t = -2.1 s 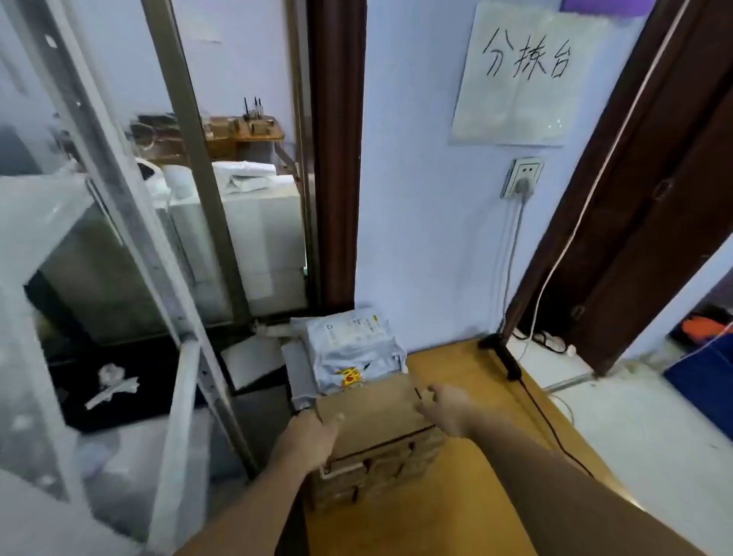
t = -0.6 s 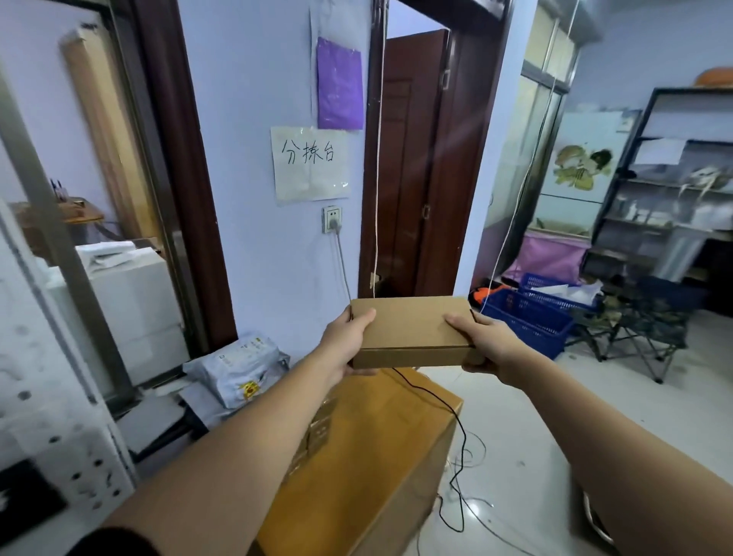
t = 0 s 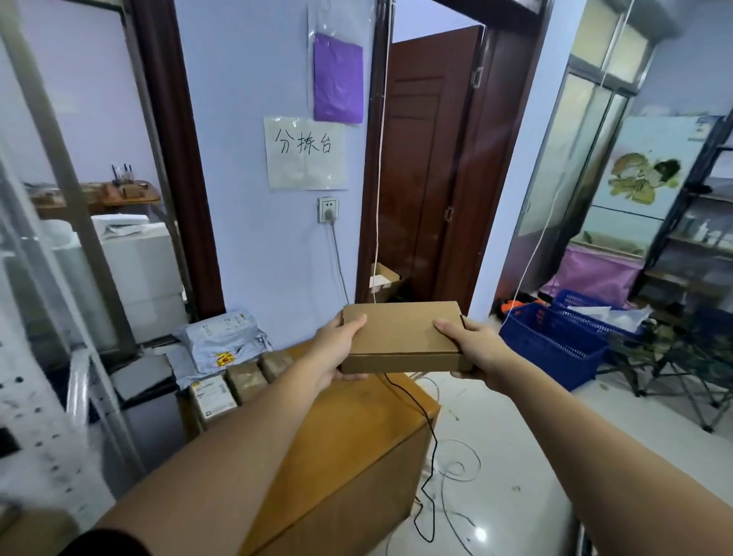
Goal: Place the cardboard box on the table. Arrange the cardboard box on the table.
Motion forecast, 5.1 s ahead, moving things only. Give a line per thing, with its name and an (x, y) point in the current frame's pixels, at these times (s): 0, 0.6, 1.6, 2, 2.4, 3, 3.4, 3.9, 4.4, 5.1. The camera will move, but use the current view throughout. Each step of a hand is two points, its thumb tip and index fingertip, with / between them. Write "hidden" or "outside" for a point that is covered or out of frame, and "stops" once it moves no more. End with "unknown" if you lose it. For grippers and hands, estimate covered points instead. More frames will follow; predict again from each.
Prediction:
flat brown cardboard box: (403, 335) (438, 278) (401, 259) (369, 271) (350, 293) (330, 333) (333, 350) (325, 352) stops
left hand: (365, 314)/(359, 319) (407, 266)/(395, 271) (378, 256)/(368, 264) (352, 266)/(349, 278) (336, 286)/(328, 299) (312, 330)/(303, 345) (314, 349)/(306, 359) (322, 334)/(308, 336) (259, 362)/(231, 372) (200, 390)/(186, 406)
right hand: (436, 318)/(440, 323) (458, 268)/(459, 271) (412, 249)/(416, 247) (381, 259)/(376, 261) (361, 273)/(356, 286) (344, 315)/(345, 324) (347, 345)/(348, 340) (339, 325)/(334, 319) (302, 333)/(295, 334) (209, 376)/(217, 371)

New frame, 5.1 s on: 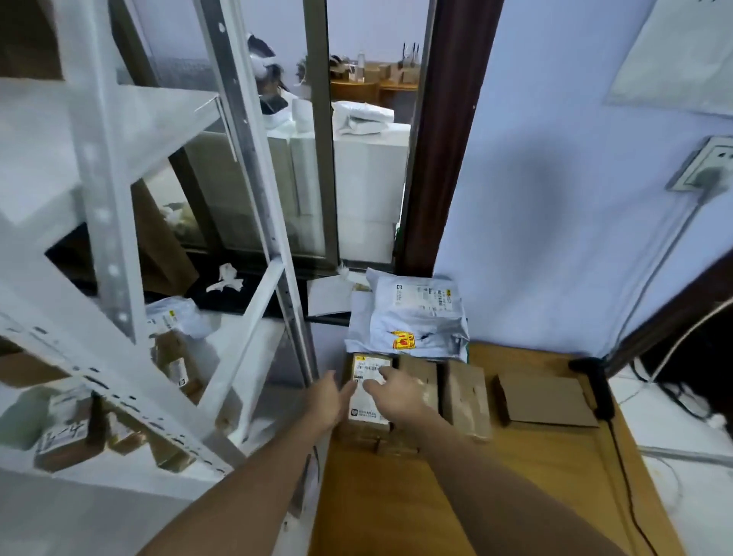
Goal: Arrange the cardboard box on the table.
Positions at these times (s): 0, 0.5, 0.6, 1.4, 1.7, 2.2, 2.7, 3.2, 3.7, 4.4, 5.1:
small box with white shipping label: (368, 391) (364, 388) (363, 384) (586, 358) outside outside (657, 406) (581, 388) (579, 393) stops
left hand: (355, 381)/(338, 383) (355, 380)/(361, 399) (351, 378)/(361, 394) (587, 342)/(589, 336) outside outside (670, 398)/(639, 407) (593, 395)/(582, 391) (596, 393)/(562, 381) (454, 387)/(391, 337) (379, 395)/(351, 353)
right hand: (367, 379)/(383, 367) (364, 373)/(380, 366) (364, 371)/(380, 364) (632, 361)/(611, 355) outside outside (705, 428)/(685, 411) (615, 397)/(610, 388) (605, 402)/(601, 396) (561, 357)/(549, 312) (467, 381)/(472, 355)

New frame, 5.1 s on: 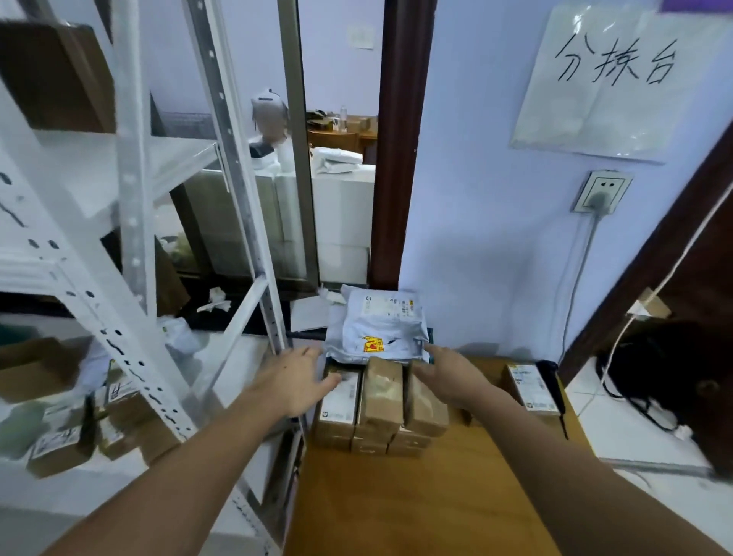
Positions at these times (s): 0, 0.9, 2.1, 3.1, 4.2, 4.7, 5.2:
small taped box with scribbled label: (383, 395) (380, 381) (417, 325) (663, 433) (534, 362) (499, 375) (492, 383)
left hand: (342, 371)/(321, 342) (375, 384)/(367, 390) (415, 311)/(403, 311) (681, 397)/(630, 368) (544, 356)/(499, 353) (503, 374)/(475, 367) (497, 386)/(474, 379)
right hand: (416, 361)/(423, 344) (377, 374)/(384, 373) (426, 319)/(434, 321) (714, 436)/(686, 426) (551, 363)/(540, 363) (517, 384)/(514, 377) (507, 393)/(504, 389)

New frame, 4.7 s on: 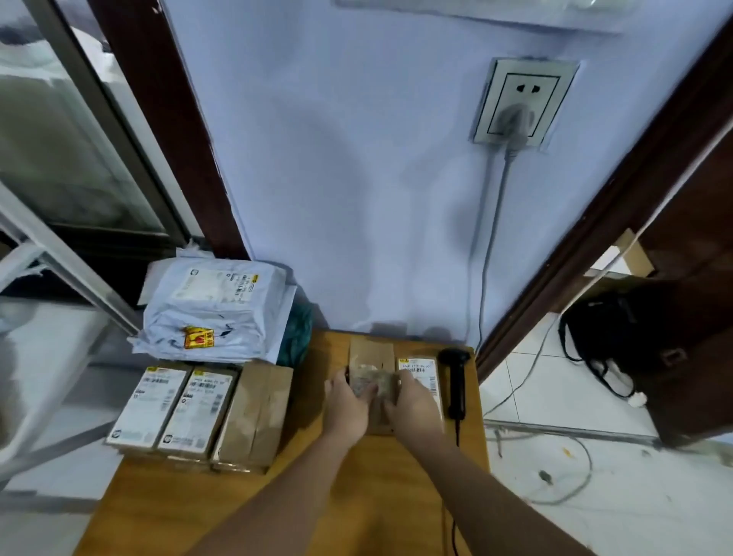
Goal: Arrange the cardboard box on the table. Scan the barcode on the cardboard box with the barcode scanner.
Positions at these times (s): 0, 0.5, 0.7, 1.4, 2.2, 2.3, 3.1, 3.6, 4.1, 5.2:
small box with white shipping label: (420, 384) (420, 384) (420, 384) (420, 384) (420, 386) (427, 388) (423, 426) (414, 444) (412, 499) outside
black corded barcode scanner: (456, 376) (456, 376) (456, 376) (456, 376) (456, 376) (456, 376) (457, 377) (465, 370) (508, 495) outside
left hand: (374, 379)/(347, 363) (375, 387)/(353, 374) (377, 386)/(352, 375) (398, 413)/(382, 394) (422, 400)/(403, 388) (423, 400)/(401, 390) (433, 423)/(406, 415) (426, 443)/(391, 424) (430, 505)/(390, 477) outside
right hand: (386, 395)/(389, 384) (379, 402)/(380, 395) (380, 404)/(382, 394) (471, 435)/(468, 427) (438, 407)/(430, 395) (448, 402)/(447, 388) (459, 380)/(468, 386) (460, 382)/(459, 384) (489, 517)/(493, 537) outside

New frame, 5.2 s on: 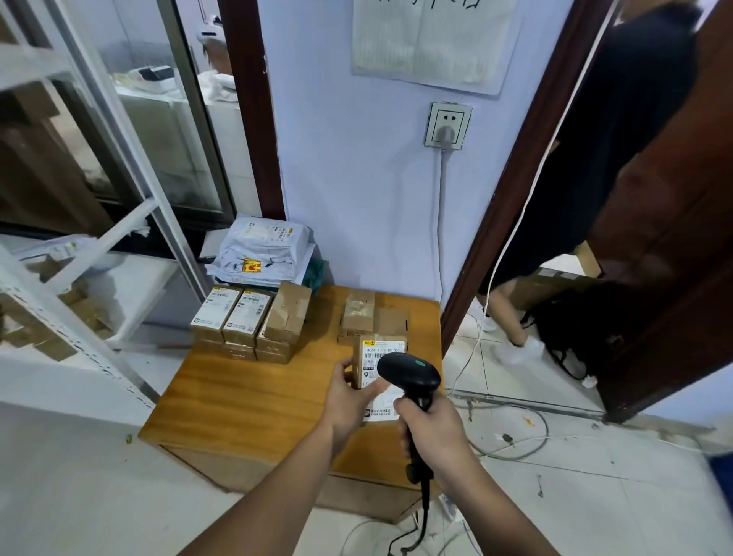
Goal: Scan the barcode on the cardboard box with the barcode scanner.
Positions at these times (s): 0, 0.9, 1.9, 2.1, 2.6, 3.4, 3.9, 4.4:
small box with white shipping label: (381, 377) (389, 382) (377, 410) stops
small taped box with scribbled label: (359, 313) (359, 313) (359, 313) (359, 313) (359, 313) (363, 296) (375, 336) (398, 356)
black corded barcode scanner: (413, 399) (451, 403) (469, 401) (454, 403) (440, 391) (432, 357) (446, 337) (448, 357)
left hand: (386, 381)/(364, 362) (399, 380)/(370, 365) (384, 404)/(378, 404) (378, 406)/(367, 406) (374, 380)/(353, 376) (375, 302)/(344, 297) (352, 340)/(377, 339) (385, 349)/(392, 357)
right hand: (400, 406)/(401, 417) (436, 411)/(437, 421) (456, 410)/(461, 422) (443, 412)/(447, 424) (427, 399)/(432, 412) (418, 361)/(420, 366) (420, 338)/(430, 338) (408, 365)/(432, 345)

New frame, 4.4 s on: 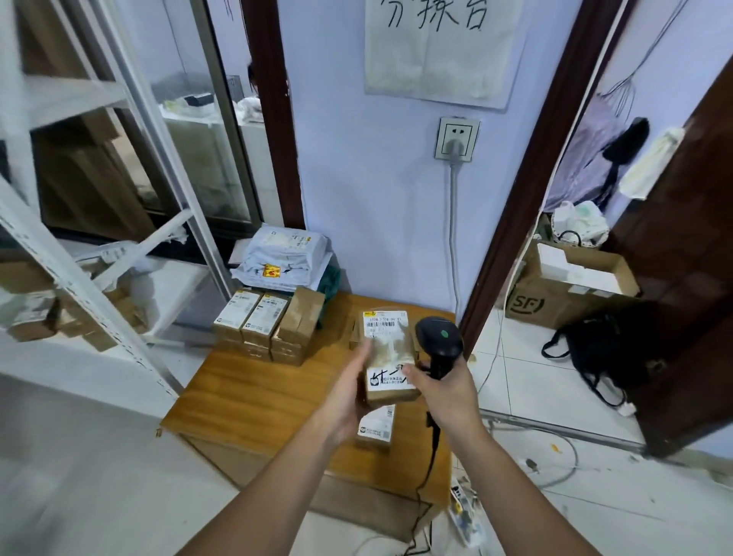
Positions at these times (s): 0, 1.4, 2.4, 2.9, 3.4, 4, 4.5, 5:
flat brown cardboard box: (356, 331) (356, 331) (356, 331) (356, 331) (356, 331) (387, 298) (364, 255) (400, 321)
small taped box with scribbled label: (388, 354) (373, 355) (343, 392) (347, 403) stops
black corded barcode scanner: (439, 359) (408, 379) (430, 403) (407, 393) (427, 389) (417, 390) (441, 354) (449, 363)
left hand: (378, 348)/(388, 357) (384, 365)/(366, 348) (343, 398)/(335, 399) (346, 405)/(331, 395) (375, 346)/(372, 311) (384, 355)/(376, 320) (354, 313)/(377, 336) (355, 350)/(392, 365)
right hand: (399, 363)/(424, 347) (393, 381)/(395, 383) (415, 407)/(417, 408) (394, 398)/(396, 403) (411, 390)/(415, 391) (404, 394)/(406, 393) (421, 359)/(425, 363) (417, 364)/(436, 349)

